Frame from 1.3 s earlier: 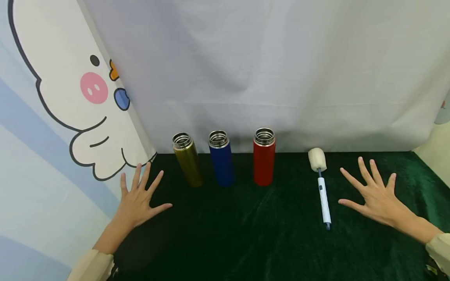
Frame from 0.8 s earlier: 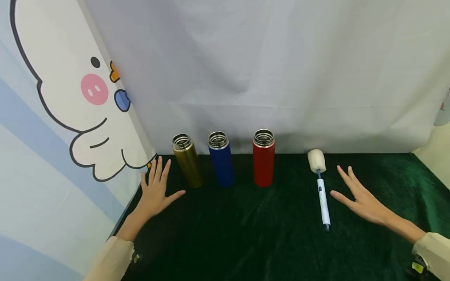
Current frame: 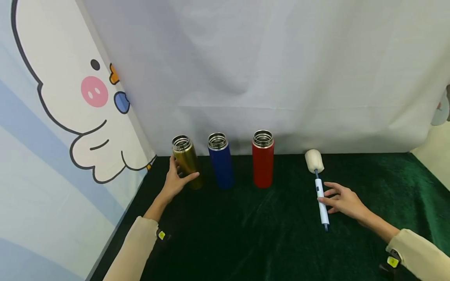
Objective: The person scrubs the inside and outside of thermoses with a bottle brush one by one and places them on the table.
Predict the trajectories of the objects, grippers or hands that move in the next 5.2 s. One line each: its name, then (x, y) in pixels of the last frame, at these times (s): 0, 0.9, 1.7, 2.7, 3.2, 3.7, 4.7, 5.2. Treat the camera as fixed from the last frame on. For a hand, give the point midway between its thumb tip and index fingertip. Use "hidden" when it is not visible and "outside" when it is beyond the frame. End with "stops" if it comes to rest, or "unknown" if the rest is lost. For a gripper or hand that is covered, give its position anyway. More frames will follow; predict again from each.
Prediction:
gold thermos: (188, 162) (203, 182) (246, 195) (250, 195) stops
sponge bottle brush with light blue handle: (319, 187) (324, 182) (326, 173) (319, 156) (314, 146) (299, 129) (251, 144) (250, 160)
left hand: (188, 161) (204, 179) (243, 192) (247, 192) (247, 186) stops
right hand: (313, 188) (316, 185) (314, 174) unknown

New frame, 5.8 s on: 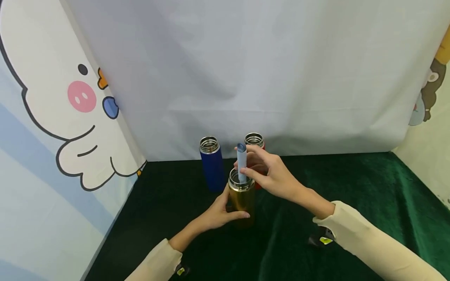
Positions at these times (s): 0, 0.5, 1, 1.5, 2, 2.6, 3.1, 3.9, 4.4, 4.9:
sponge bottle brush with light blue handle: (243, 176) (249, 163) (246, 174) (248, 169) (248, 158) (246, 172) (253, 151) (242, 153) (240, 177) (250, 158)
left hand: (239, 189) (239, 191) (239, 191) (238, 191) (239, 192) (241, 197) stops
right hand: (236, 159) (248, 141) (242, 157) (244, 147) (244, 138) (240, 150) (252, 124) (235, 128) (234, 164) (248, 133)

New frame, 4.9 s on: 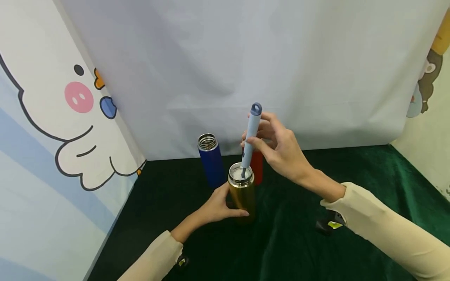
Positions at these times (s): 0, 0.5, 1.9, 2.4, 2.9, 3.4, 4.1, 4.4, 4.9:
sponge bottle brush with light blue handle: (247, 155) (247, 132) (256, 124) (268, 114) (304, 123) (314, 139) (310, 158) (304, 150) (325, 152)
left hand: (242, 193) (242, 193) (242, 192) (241, 192) (240, 195) (229, 194) (231, 199) (233, 201) (234, 203)
right hand: (245, 130) (243, 109) (256, 98) (271, 84) (322, 93) (328, 117) (323, 133) (323, 133) (342, 138)

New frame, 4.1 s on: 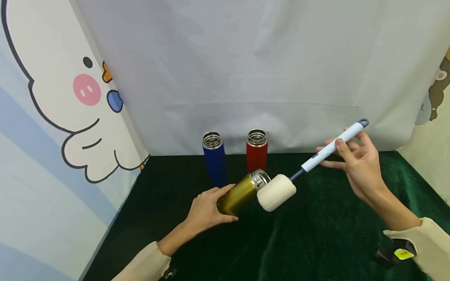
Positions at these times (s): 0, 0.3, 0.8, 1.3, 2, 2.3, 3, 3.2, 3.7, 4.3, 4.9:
gold thermos: (243, 194) (245, 196) (248, 200) (246, 199) (246, 198) (242, 199) (241, 198) (238, 195) (239, 194) (246, 207) (243, 200)
sponge bottle brush with light blue handle: (315, 161) (309, 152) (330, 156) (326, 171) (334, 171) (324, 175) (291, 185) (291, 195) (296, 201) (285, 179) (288, 196)
left hand: (233, 198) (235, 200) (236, 202) (237, 201) (235, 201) (238, 201) (237, 197) (235, 194) (237, 195) (241, 202) (237, 195)
right hand: (329, 136) (329, 137) (348, 142) (346, 154) (354, 158) (343, 160) (310, 174) (310, 181) (311, 184) (301, 169) (301, 180)

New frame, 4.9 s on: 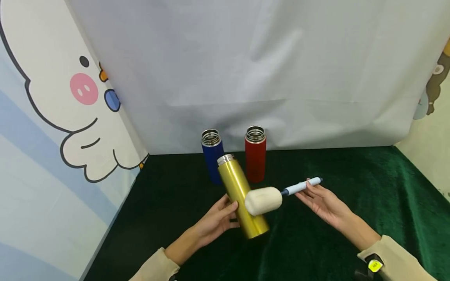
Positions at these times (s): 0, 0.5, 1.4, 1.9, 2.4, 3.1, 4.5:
gold thermos: (243, 197) (245, 201) (245, 201) (243, 199) (251, 209) (244, 201) (240, 199)
sponge bottle brush with light blue handle: (287, 192) (286, 197) (285, 191) (291, 211) (282, 175) (286, 187) (289, 201)
right hand: (300, 177) (293, 174) (299, 176) (298, 183) (295, 166) (305, 177) (307, 179)

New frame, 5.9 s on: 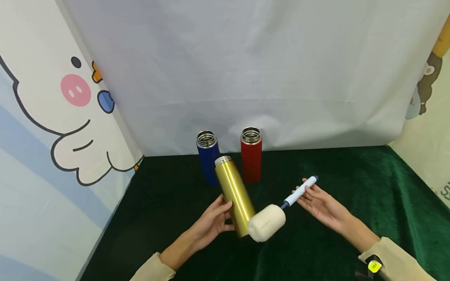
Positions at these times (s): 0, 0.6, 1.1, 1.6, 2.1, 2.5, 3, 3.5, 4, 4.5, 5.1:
gold thermos: (236, 197) (245, 210) (241, 202) (237, 198) (243, 204) (236, 196) (243, 204) (240, 198) (240, 198) (242, 204) (241, 200)
sponge bottle brush with light blue handle: (286, 204) (282, 180) (280, 179) (287, 203) (275, 166) (289, 203) (278, 169) (285, 198) (289, 202) (275, 163) (290, 203)
left hand: (231, 192) (237, 201) (232, 194) (230, 192) (234, 196) (229, 191) (235, 197) (231, 192) (233, 192) (236, 198) (232, 194)
right hand: (298, 181) (299, 164) (298, 168) (295, 177) (294, 165) (296, 178) (295, 164) (294, 177) (293, 177) (292, 157) (291, 174)

